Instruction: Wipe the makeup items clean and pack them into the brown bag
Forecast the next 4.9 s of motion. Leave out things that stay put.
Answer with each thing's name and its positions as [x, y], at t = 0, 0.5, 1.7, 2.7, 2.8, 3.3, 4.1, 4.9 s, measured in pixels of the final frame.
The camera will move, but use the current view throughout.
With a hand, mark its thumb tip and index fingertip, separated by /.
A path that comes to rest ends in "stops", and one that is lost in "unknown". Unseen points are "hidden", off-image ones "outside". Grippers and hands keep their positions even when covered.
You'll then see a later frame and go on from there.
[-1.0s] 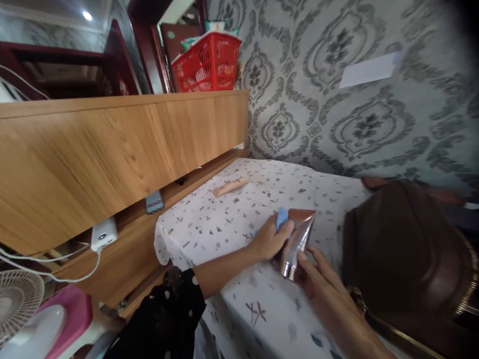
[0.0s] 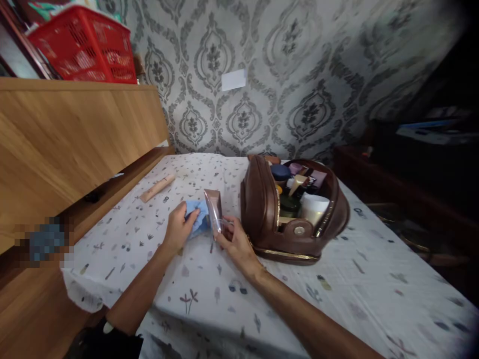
shiny rose-gold tube: [215, 214] [212, 230] [213, 233] [214, 237] [213, 243] [213, 250] [260, 264] [300, 184]
blue cloth: [197, 217] [201, 212] [205, 229] [199, 232] [202, 238] [188, 255] hidden [262, 215]
left hand: [197, 209]/[193, 216] [192, 215]/[200, 208] [205, 227]/[214, 223] [207, 214]/[212, 202] [216, 224]/[222, 204] [217, 256]/[223, 233] unknown
right hand: [214, 230]/[220, 219] [214, 237]/[216, 231] [214, 241]/[214, 232] [218, 230]/[220, 234] [217, 234]/[224, 240] [207, 280]/[208, 257] [263, 308]/[263, 234] [320, 198]/[314, 198]

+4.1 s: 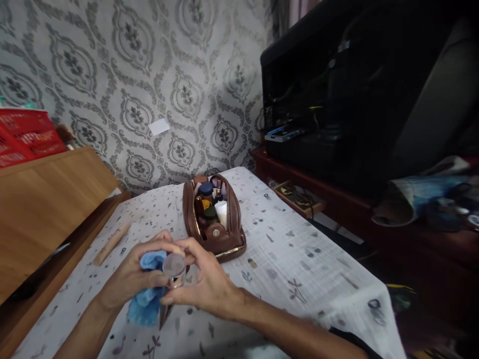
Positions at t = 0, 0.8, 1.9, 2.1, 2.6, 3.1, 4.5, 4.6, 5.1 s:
shiny rose-gold tube: [173, 275] [204, 200] [200, 212] [199, 214] [199, 219] [199, 219] hidden hidden [196, 209]
blue cloth: hidden [183, 234] [181, 234] [179, 236] [170, 241] [183, 247] [178, 243] stops
right hand: [157, 307]/[168, 252] [214, 207]/[208, 208] [201, 221]/[201, 222] [200, 220]/[199, 221] [213, 195]/[211, 196] [224, 201]/[231, 187] [199, 222]/[196, 215] [197, 218]/[196, 215] [200, 215]/[200, 211]

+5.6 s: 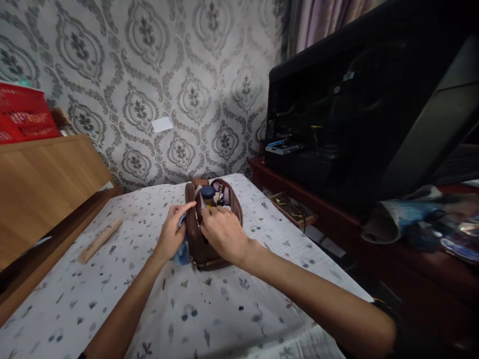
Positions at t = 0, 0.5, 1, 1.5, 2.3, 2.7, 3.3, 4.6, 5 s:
shiny rose-gold tube: [201, 207] [203, 207] [202, 207] [201, 210] [200, 220] [200, 217] [199, 211] [202, 216] [203, 218]
right hand: [206, 221]/[204, 220] [208, 220]/[202, 216] [202, 216]/[201, 214] [206, 219]/[200, 216] [205, 218]/[192, 222] [204, 222]/[195, 206] [197, 215]/[197, 202] [204, 224]/[201, 220] [209, 224]/[204, 222]

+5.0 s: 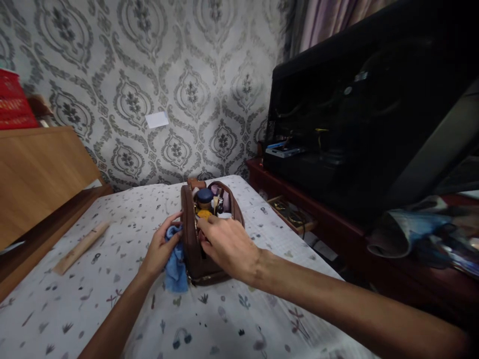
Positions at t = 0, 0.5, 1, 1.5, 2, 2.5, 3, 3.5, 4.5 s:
blue cloth: [175, 264] [174, 266] [178, 270] [176, 272] [146, 266] [62, 283] [94, 297] [93, 297] [133, 293]
beige cosmetic tube: [81, 248] [81, 248] [81, 248] [81, 248] [81, 248] [80, 246] [107, 322] [123, 298] [124, 304]
left hand: [183, 230]/[182, 213] [183, 232]/[182, 216] [187, 230]/[185, 215] [186, 231]/[187, 219] [150, 241]/[152, 235] [80, 258]/[72, 264] [96, 300]/[115, 281] [100, 301]/[117, 272] [127, 299]/[134, 287]
right hand: [206, 235]/[201, 231] [208, 232]/[206, 237] [228, 225]/[231, 207] [211, 230]/[205, 229] [201, 261]/[195, 266] [138, 304]/[134, 310] [139, 309]/[138, 290] [142, 311]/[140, 289] [150, 305]/[152, 296]

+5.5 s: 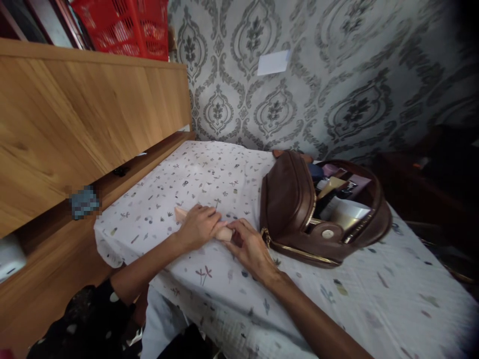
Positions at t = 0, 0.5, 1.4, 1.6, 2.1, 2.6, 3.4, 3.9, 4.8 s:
blue cloth: hidden hidden [220, 226] [188, 246] [205, 248] [183, 250] [219, 236] [214, 234] [210, 223]
beige cosmetic tube: [204, 225] [201, 230] [200, 231] [207, 238] [204, 234] [210, 234] [253, 258] [250, 249] [248, 247]
left hand: [226, 222]/[217, 225] [222, 227]/[213, 228] [224, 228]/[215, 232] [208, 219]/[199, 231] [227, 219]/[214, 232] [213, 214]/[198, 230] [237, 201]/[238, 212] [230, 198]/[235, 207] [219, 190]/[223, 193]
right hand: [226, 240]/[226, 235] [223, 244]/[224, 238] [221, 245]/[223, 238] [221, 246]/[220, 235] [222, 243]/[221, 235] [224, 238]/[224, 222] [239, 220]/[224, 231] [231, 228]/[228, 229] [235, 225]/[229, 221]

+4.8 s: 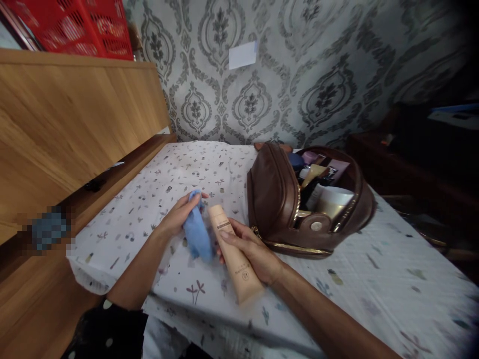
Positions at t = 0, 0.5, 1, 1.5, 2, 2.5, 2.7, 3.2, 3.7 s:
blue cloth: [197, 231] [205, 218] [214, 218] [205, 218] [201, 213] [189, 203] [188, 202] [214, 213] [208, 216]
beige cosmetic tube: [235, 257] [236, 257] [240, 271] [236, 260] [227, 257] [224, 251] [225, 249] [232, 253] [230, 257]
left hand: [201, 194]/[207, 196] [207, 207]/[206, 193] [222, 214]/[216, 221] [212, 202]/[205, 216] [202, 195]/[203, 211] [186, 188]/[185, 184] [189, 193]/[183, 189] [205, 201]/[207, 195] [208, 199]/[204, 213]
right hand: [219, 233]/[215, 227] [220, 232]/[219, 235] [213, 246]/[213, 239] [220, 232]/[213, 240] [219, 240]/[214, 239] [220, 233]/[215, 234] [222, 232]/[217, 231] [221, 227]/[217, 229] [218, 231]/[213, 236]

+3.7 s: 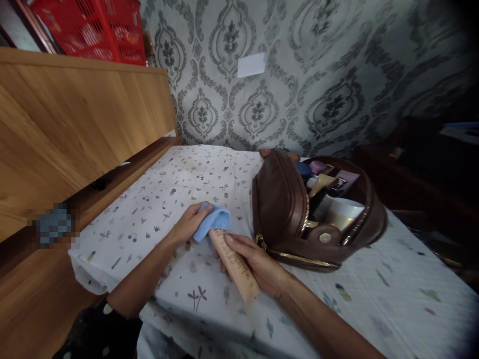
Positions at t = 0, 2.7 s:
beige cosmetic tube: [234, 264] [266, 263]
right hand: [223, 237]/[216, 241] [360, 330]/[302, 268]

